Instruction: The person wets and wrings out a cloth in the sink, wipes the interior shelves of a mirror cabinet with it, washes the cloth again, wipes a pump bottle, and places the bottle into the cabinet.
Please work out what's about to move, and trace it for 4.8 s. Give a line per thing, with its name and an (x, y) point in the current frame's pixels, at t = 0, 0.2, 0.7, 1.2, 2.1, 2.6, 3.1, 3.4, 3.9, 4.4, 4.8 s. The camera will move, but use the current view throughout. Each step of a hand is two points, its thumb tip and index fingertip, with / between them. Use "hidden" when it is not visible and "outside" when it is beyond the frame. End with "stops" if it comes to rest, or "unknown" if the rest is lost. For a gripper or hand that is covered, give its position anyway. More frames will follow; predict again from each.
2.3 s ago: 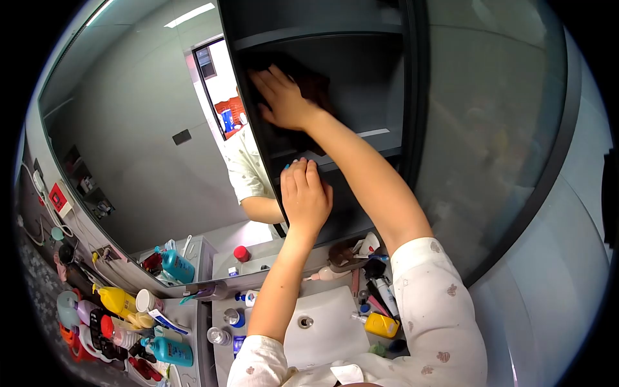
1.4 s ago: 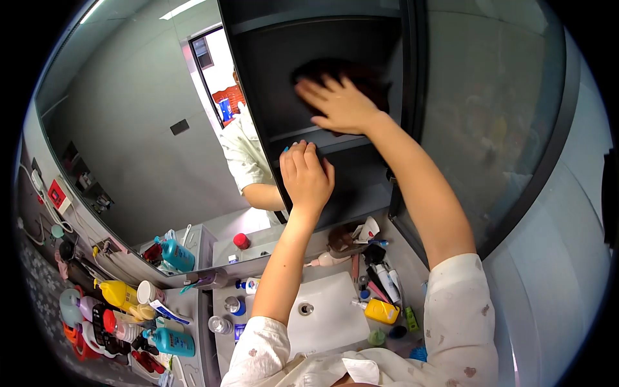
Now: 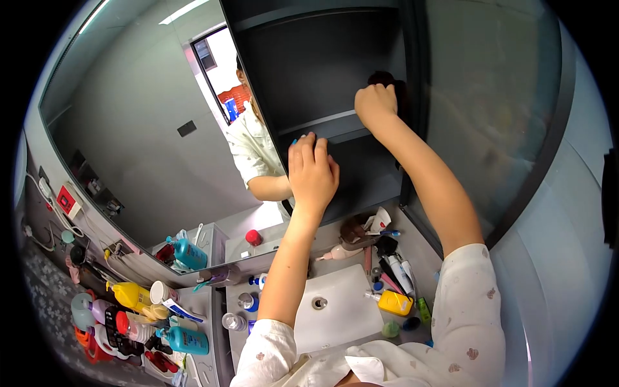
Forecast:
dark brown cloth: (389, 89) (390, 91) (328, 111) (322, 143) (260, 58) (280, 100) (337, 164) (375, 179) (373, 76) (389, 31) (389, 39)
left hand: (325, 157)/(320, 139) (327, 156)/(321, 140) (310, 172)/(310, 165) (290, 186)/(291, 182) (324, 192)/(320, 181) (290, 195)/(296, 193) (302, 175)/(290, 162) (364, 164)/(362, 145) (387, 62)/(379, 75) (406, 15)/(406, 20) (406, 33)/(392, 37)
right hand: (363, 99)/(364, 105) (362, 102)/(364, 108) (305, 134)/(299, 124) (268, 113)/(260, 121) (195, 54)/(236, 36) (236, 118)/(260, 97) (328, 117)/(317, 123) (369, 120)/(372, 115) (428, 114)/(422, 111) (431, 130)/(425, 126) (433, 150)/(424, 149)

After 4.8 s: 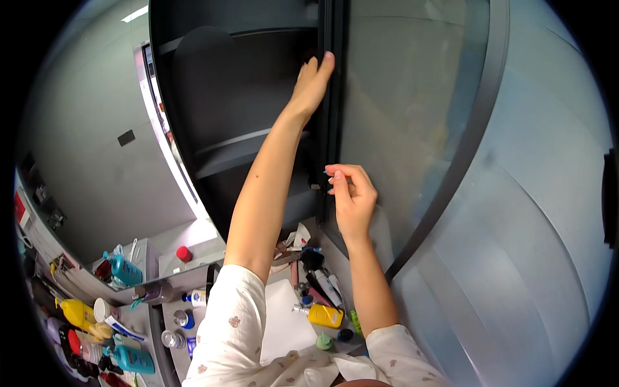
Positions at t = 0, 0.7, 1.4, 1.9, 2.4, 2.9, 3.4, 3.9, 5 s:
dark brown cloth: (308, 60) (306, 123) (140, 45) (192, 56) (222, 36) (227, 37) (187, 70) (172, 77) (169, 58)
left hand: (323, 54)/(314, 58) (323, 145)/(310, 125) outside (251, 28)/(205, 38) (302, 39)/(297, 27) (293, 37)/(287, 29) (192, 49)/(186, 46) (227, 27)/(183, 32) (205, 20)/(179, 23)
right hand: (336, 170)/(327, 169) (327, 194)/(317, 193) (280, 39)/(294, 10) (305, 38)/(304, 17) (327, 25)/outside (320, 43)/(318, 23) (281, 38)/(283, 11) (264, 34)/(258, 18) (260, 31)/(255, 20)

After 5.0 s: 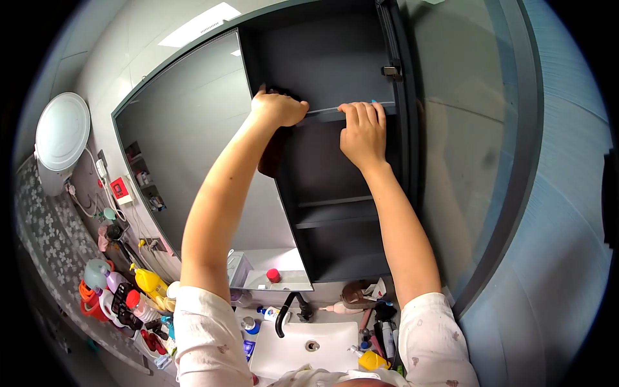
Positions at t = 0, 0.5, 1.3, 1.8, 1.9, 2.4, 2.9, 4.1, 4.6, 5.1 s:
dark brown cloth: (277, 131) (280, 52) (356, 52) (347, 81) (345, 81) (293, 66) (329, 83) (307, 111) (357, 99) (366, 99)
left hand: (302, 102)/(282, 98) (310, 47)/(269, 35) (374, 51)/(377, 27) (363, 87)/(380, 72) (369, 91)/(380, 72) (309, 60)/(284, 36) (342, 97)/(363, 74) (304, 106)/(321, 107) (374, 98)/(387, 97) (370, 104)/(393, 98)
right hand: (348, 118)/(342, 108) (350, 119)/(344, 109) (365, 107)/(358, 110) (364, 106)/(357, 109) (364, 106)/(357, 109) (366, 107)/(357, 110) (363, 105)/(358, 111) (363, 105)/(357, 111) (370, 111)/(363, 113) (370, 111)/(364, 113)

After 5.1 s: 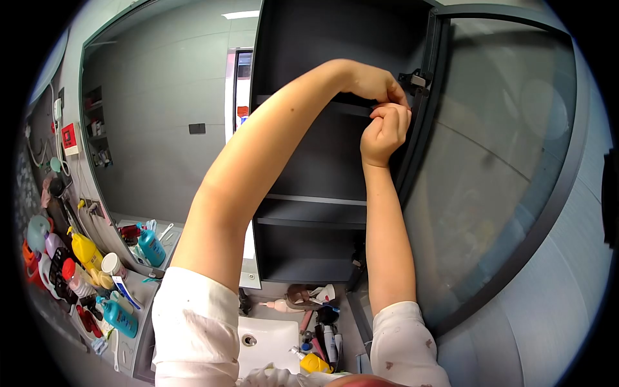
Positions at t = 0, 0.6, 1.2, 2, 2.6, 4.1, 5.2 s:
dark brown cloth: (377, 99) (405, 41) (395, 85) (273, 214) (275, 363) (257, 366) (260, 375)
left hand: (382, 106)/(404, 107) (407, 27)/(403, 21) (397, 67)/(414, 71) (240, 106)/(246, 80) (277, 379)/(254, 347) (249, 358)/(252, 350) (254, 376)/(253, 364)
right hand: (382, 114)/(375, 114) (374, 112)/(371, 115) (377, 112)/(371, 115) (373, 254)/(353, 225) (276, 363)/(275, 356) outside/(310, 385) outside/(314, 378)

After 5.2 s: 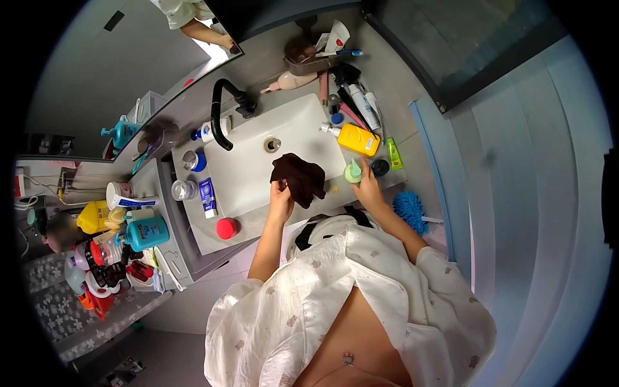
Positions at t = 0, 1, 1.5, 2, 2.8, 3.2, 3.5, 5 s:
dark brown cloth: (299, 178) (278, 198) (305, 202) (303, 206) stops
light green pump bottle: (353, 172) (351, 137) (326, 133) (252, 169) (246, 151) (246, 148) stops
left hand: (292, 183)/(284, 167) (270, 195)/(265, 182) (308, 197)/(299, 181) (265, 172)/(250, 164) (239, 152)/(240, 147) (239, 150)/(241, 144) (240, 141)/(239, 136) (236, 140)/(241, 139)
right hand: (350, 185)/(362, 157) (364, 140)/(355, 127) (332, 136)/(333, 122) (252, 121)/(248, 108) (239, 116)/(237, 112) (238, 114)/(237, 111) (247, 131)/(253, 131) (246, 144)/(251, 134)

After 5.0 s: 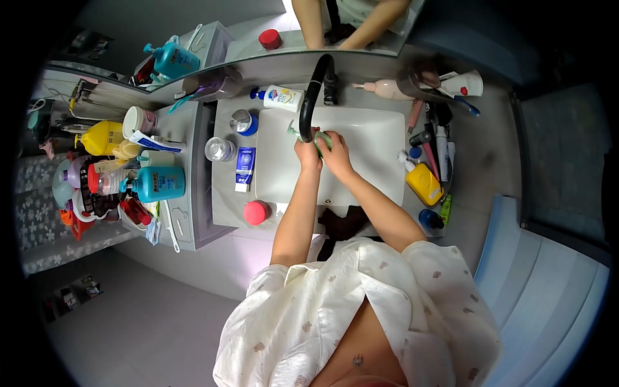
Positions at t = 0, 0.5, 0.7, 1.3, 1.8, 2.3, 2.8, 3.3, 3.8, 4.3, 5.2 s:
light green pump bottle: (318, 141) (321, 149) (311, 147) (300, 145) (320, 149) (326, 151) (345, 158) (320, 150) (290, 144) (305, 141) (293, 150)
left hand: (308, 128)/(313, 128) (314, 129)/(321, 132) (300, 133)/(308, 135) (284, 134)/(292, 133) (299, 133)/(309, 132) (307, 138)/(314, 138) (324, 122)/(322, 144) (284, 141)/(293, 140) (289, 138)/(286, 133) (302, 133)/(302, 132) (277, 142)/(289, 137)
right hand: (318, 138)/(327, 128) (331, 135)/(324, 147) (319, 141)/(322, 143) (308, 132)/(307, 136) (330, 138)/(319, 145) (334, 147)/(339, 140) (357, 148)/(356, 146) (330, 139)/(327, 141) (299, 130)/(301, 134) (318, 133)/(320, 137) (307, 120)/(300, 131)

